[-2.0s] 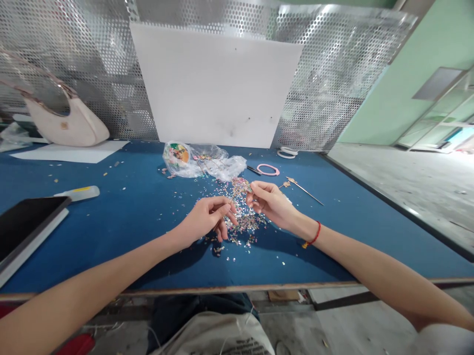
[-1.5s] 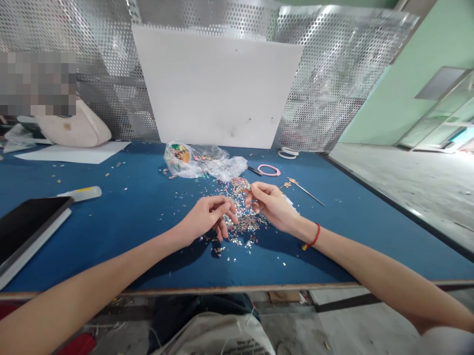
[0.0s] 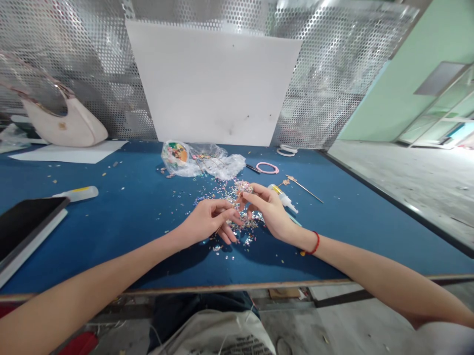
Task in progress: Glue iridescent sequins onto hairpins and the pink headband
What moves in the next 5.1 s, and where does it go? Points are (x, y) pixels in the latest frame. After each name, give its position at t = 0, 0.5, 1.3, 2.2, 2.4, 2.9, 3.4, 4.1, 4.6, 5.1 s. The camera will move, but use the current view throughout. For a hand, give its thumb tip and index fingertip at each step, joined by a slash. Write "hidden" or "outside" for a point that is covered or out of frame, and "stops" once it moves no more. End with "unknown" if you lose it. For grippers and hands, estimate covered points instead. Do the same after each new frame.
right hand: (242, 193)/(242, 201) (245, 192)/(242, 190) (249, 199)/(243, 186) (247, 197)/(239, 189) (244, 195)/(239, 187) (243, 193)/(238, 187) (247, 187)/(240, 188) (250, 183)/(240, 190) (242, 193)/(241, 195) (245, 192)/(241, 195)

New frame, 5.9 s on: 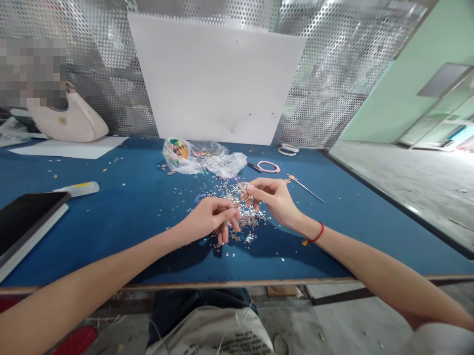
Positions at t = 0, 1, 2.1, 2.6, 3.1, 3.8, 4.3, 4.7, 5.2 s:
left hand: (242, 213)/(239, 221) (244, 215)/(240, 224) (243, 215)/(240, 223) (242, 214)/(240, 222) (242, 213)/(239, 222) (241, 212)/(239, 221) (237, 205)/(237, 212) stops
right hand: (248, 189)/(246, 196) (245, 192)/(245, 196) (245, 192)/(244, 198) (248, 187)/(245, 196) (255, 176)/(255, 180) (254, 177)/(259, 186) (257, 173)/(255, 177) (262, 168)/(260, 172) (258, 174)/(258, 175)

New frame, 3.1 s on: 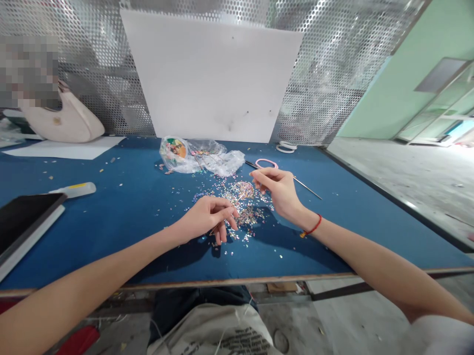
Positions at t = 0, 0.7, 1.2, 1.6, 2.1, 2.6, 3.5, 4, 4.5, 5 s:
sequin-covered hairpin: (243, 193) (242, 192) (237, 187) (237, 186) (236, 186) (238, 188) (242, 195) stops
left hand: (240, 211)/(237, 220) (239, 210)/(237, 219) (235, 203)/(234, 211) (234, 202)/(234, 209) (234, 202)/(234, 209) (235, 204)/(235, 212) (241, 212)/(238, 217) (240, 212)/(237, 220) stops
right hand: (253, 173)/(253, 178) (251, 174)/(257, 183) (255, 171)/(253, 175) (260, 166)/(257, 170) (256, 172)/(256, 172) (259, 167)/(253, 179) (244, 192)/(241, 194) (244, 193)/(240, 196) (243, 192)/(238, 200) (242, 191)/(235, 196)

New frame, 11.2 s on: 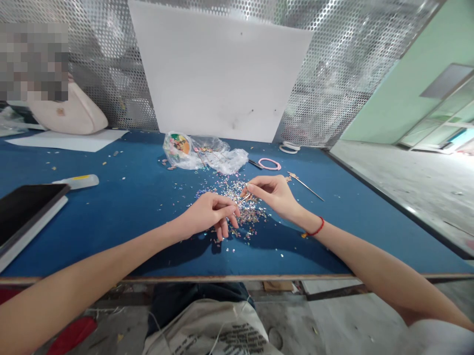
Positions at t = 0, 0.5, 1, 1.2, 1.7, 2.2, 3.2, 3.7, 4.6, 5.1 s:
sequin-covered hairpin: (244, 193) (245, 192) (243, 192) (243, 193) (241, 190) (243, 188) (241, 184) (242, 186) (241, 184) (241, 188)
left hand: (243, 211)/(239, 219) (242, 209)/(238, 217) (241, 211)/(238, 217) (240, 210)/(238, 218) (235, 207)/(233, 216) (234, 203)/(233, 214) (233, 199)/(231, 207) (236, 201)/(233, 210) (232, 199)/(232, 208) (233, 202)/(234, 211)
right hand: (246, 187)/(243, 195) (250, 180)/(243, 193) (248, 186)/(245, 193) (251, 182)/(246, 194) (248, 189)/(246, 191) (252, 182)/(247, 189) (250, 183)/(251, 196) (246, 189)/(250, 200) (254, 179)/(251, 192) (248, 187)/(252, 197)

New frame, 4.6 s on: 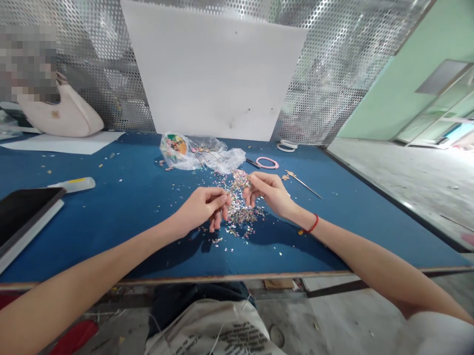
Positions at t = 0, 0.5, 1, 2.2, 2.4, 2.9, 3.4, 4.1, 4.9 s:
sequin-covered hairpin: (238, 183) (239, 187) (239, 186) (239, 192) (240, 192) (240, 193) (239, 193) (239, 192) (242, 188)
left hand: (229, 198)/(230, 207) (230, 201)/(231, 211) (230, 201)/(231, 210) (235, 207)/(232, 217) (234, 207)/(232, 217) (234, 209)/(232, 219) (237, 212)/(232, 221) (233, 208)/(233, 218) (234, 203)/(233, 213)
right hand: (250, 178)/(248, 191) (245, 186)/(249, 196) (246, 185)/(250, 195) (244, 185)/(250, 200) (247, 180)/(248, 197) (248, 181)/(249, 198) (245, 184)/(246, 199) (243, 186)/(242, 192) (259, 164)/(256, 166)

